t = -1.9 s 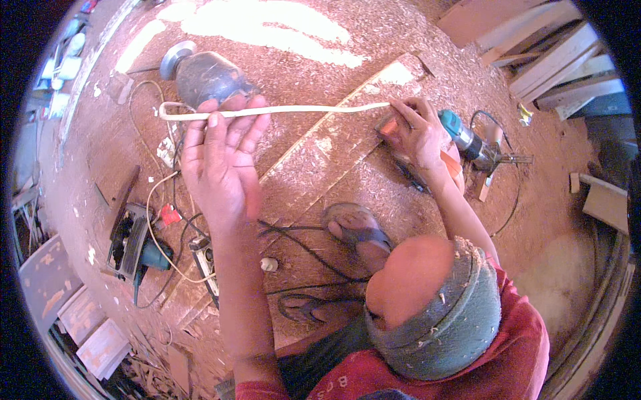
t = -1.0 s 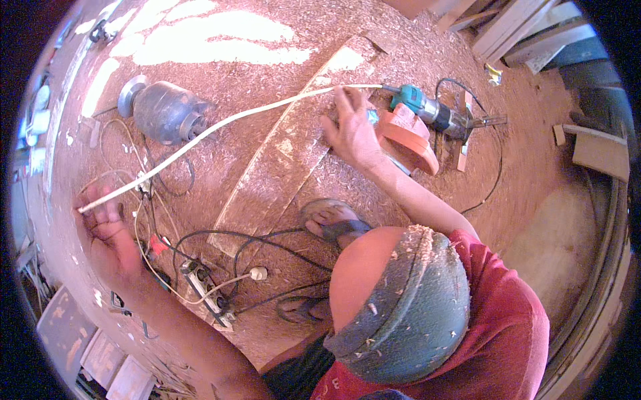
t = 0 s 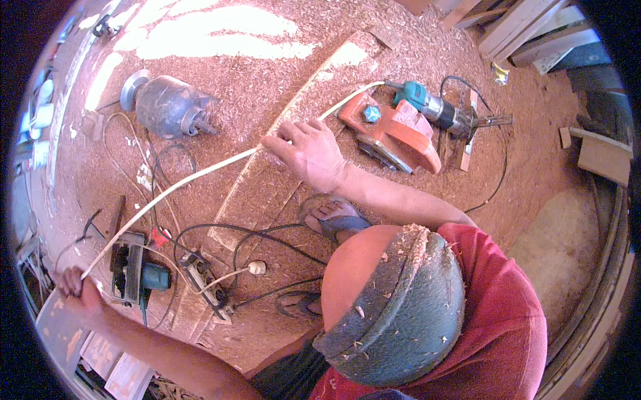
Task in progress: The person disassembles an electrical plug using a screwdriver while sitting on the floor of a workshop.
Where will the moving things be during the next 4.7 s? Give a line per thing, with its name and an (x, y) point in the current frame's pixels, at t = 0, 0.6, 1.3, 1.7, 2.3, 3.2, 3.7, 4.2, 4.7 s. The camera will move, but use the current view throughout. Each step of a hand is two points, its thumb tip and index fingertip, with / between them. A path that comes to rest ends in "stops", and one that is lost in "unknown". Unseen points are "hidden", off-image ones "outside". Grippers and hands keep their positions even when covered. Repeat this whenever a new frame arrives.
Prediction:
white power cord: (160, 197) (99, 270) (119, 311) (133, 354) (116, 342) (140, 397) (36, 229) (66, 188) (50, 149)
white electrical plug: (256, 267) (256, 267) (256, 267) (256, 267) (256, 267) (256, 267) (252, 262) (185, 246) (128, 230)
left hand: (55, 281)/(60, 286) (84, 364)/(90, 374) (106, 379)/(111, 383) outside/(101, 398) (90, 378)/(83, 345) unknown
right hand: (280, 157)/(270, 144) (304, 16)/(303, 6) (307, 23)/(306, 9) (99, 181)/(85, 171) (66, 357)/(80, 344) unknown

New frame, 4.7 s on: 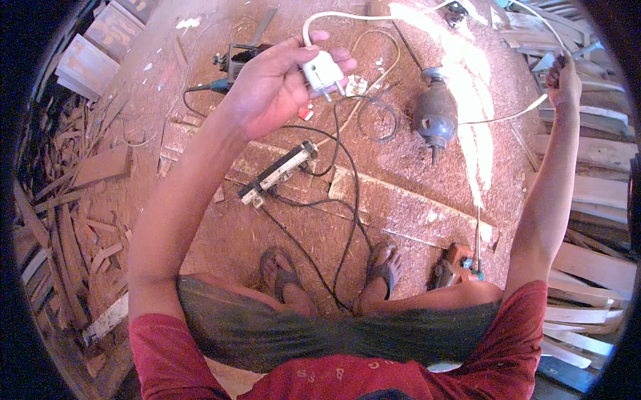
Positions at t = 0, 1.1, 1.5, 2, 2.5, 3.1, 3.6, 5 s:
white power cord: (526, 110) (503, 85) (530, 152) (605, 284) hidden (602, 164) hidden (530, 24)
white electrical plug: (322, 73) (278, 129) (371, 126) (523, 146) (608, 179) (586, 212) (557, 77) (532, 20)
left hand: (308, 45)/(329, 39) (316, 58)/(317, 61) (312, 329)/(290, 329) unknown
right hand: (564, 51)/(555, 54) (489, 29)/(483, 45) (575, 253)/(573, 262) (556, 384)/(554, 379) unknown

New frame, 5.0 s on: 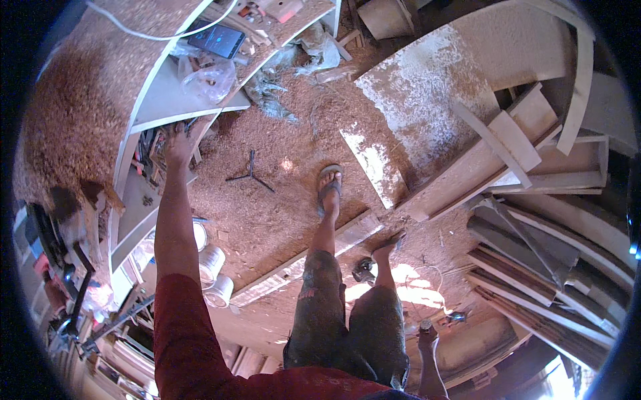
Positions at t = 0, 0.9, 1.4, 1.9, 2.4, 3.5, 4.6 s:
white power cord: (433, 268) (478, 338) outside outside outside hidden hidden
white electrical plug: (426, 326) (460, 340) (488, 399) (520, 399) (514, 396) outside outside
screwdriver with black and blue handle: hidden (448, 341) outside outside outside outside outside
left hand: (188, 130)/(182, 116) (446, 349)/(446, 341) outside outside/(520, 398) (521, 393)/(513, 396) outside outside
right hand: (421, 326)/(421, 326) (457, 344)/(453, 335) outside/(486, 397) outside outside outside outside

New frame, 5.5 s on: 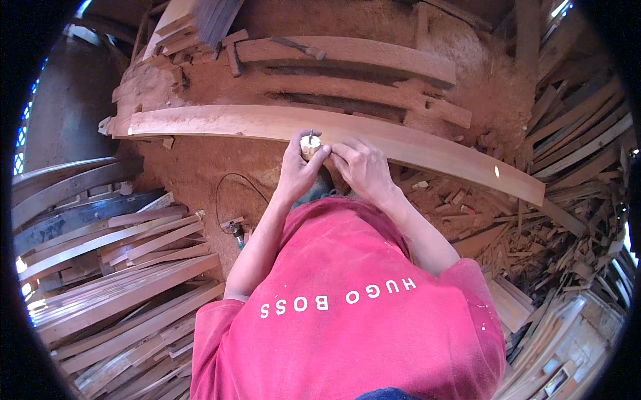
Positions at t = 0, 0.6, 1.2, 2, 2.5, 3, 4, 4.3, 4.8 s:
white electrical plug: (311, 146) (324, 122) (305, 127) (293, 127) (284, 124) (290, 123) (295, 124) (300, 125) (302, 122)
screwdriver with black and blue handle: (295, 198) (337, 128) (324, 125) (310, 122) (298, 130) (298, 130) (303, 127) stops
left hand: (326, 149)/(317, 135) (322, 118)/(331, 118) (301, 122)/(311, 124) (290, 121)/(299, 122) (278, 117)/(291, 117) (283, 117)/(295, 116) (288, 116)/(300, 119) (293, 117)/(305, 120) (296, 116)/(306, 117)
right hand: (335, 155)/(338, 151) (337, 129)/(339, 124) (313, 132)/(316, 126) (308, 125)/(312, 120) (296, 132)/(301, 128) (297, 132)/(307, 131) (301, 125)/(310, 123) (307, 130)/(316, 132) (307, 129)/(313, 127)

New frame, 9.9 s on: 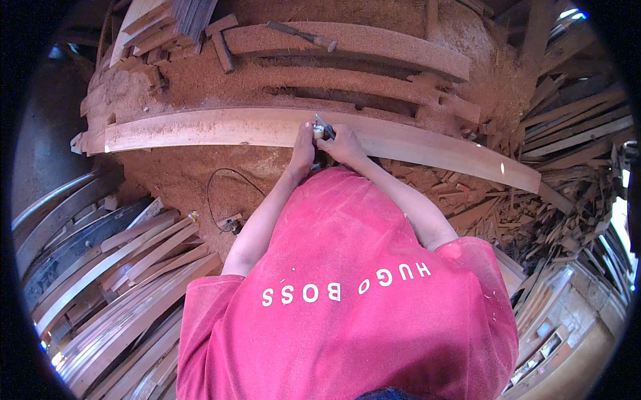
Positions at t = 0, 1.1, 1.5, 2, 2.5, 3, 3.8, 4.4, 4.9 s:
white electrical plug: (317, 131) (287, 129) (280, 130) (266, 124) (254, 126) (254, 129) (249, 137) (259, 132) (267, 130)
screwdriver with black and blue handle: (327, 128) (336, 128) (341, 129) (324, 133) (294, 125) (299, 114) (292, 129) (305, 124) (314, 130)
left hand: (306, 124)/(318, 127) (273, 121)/(295, 119) (262, 120)/(286, 118) (242, 116)/(269, 103) (230, 123)/(259, 104) (227, 136)/(260, 113) (217, 149)/(254, 113) (223, 133)/(258, 115) (233, 128)/(268, 115)
right hand: (317, 140)/(330, 139) (333, 145)/(341, 124) (333, 143)/(342, 126) (297, 142)/(306, 128) (271, 134)/(275, 119) (266, 133)/(270, 122) (267, 139)/(273, 126) (273, 145)/(279, 126) (284, 142)/(291, 133)

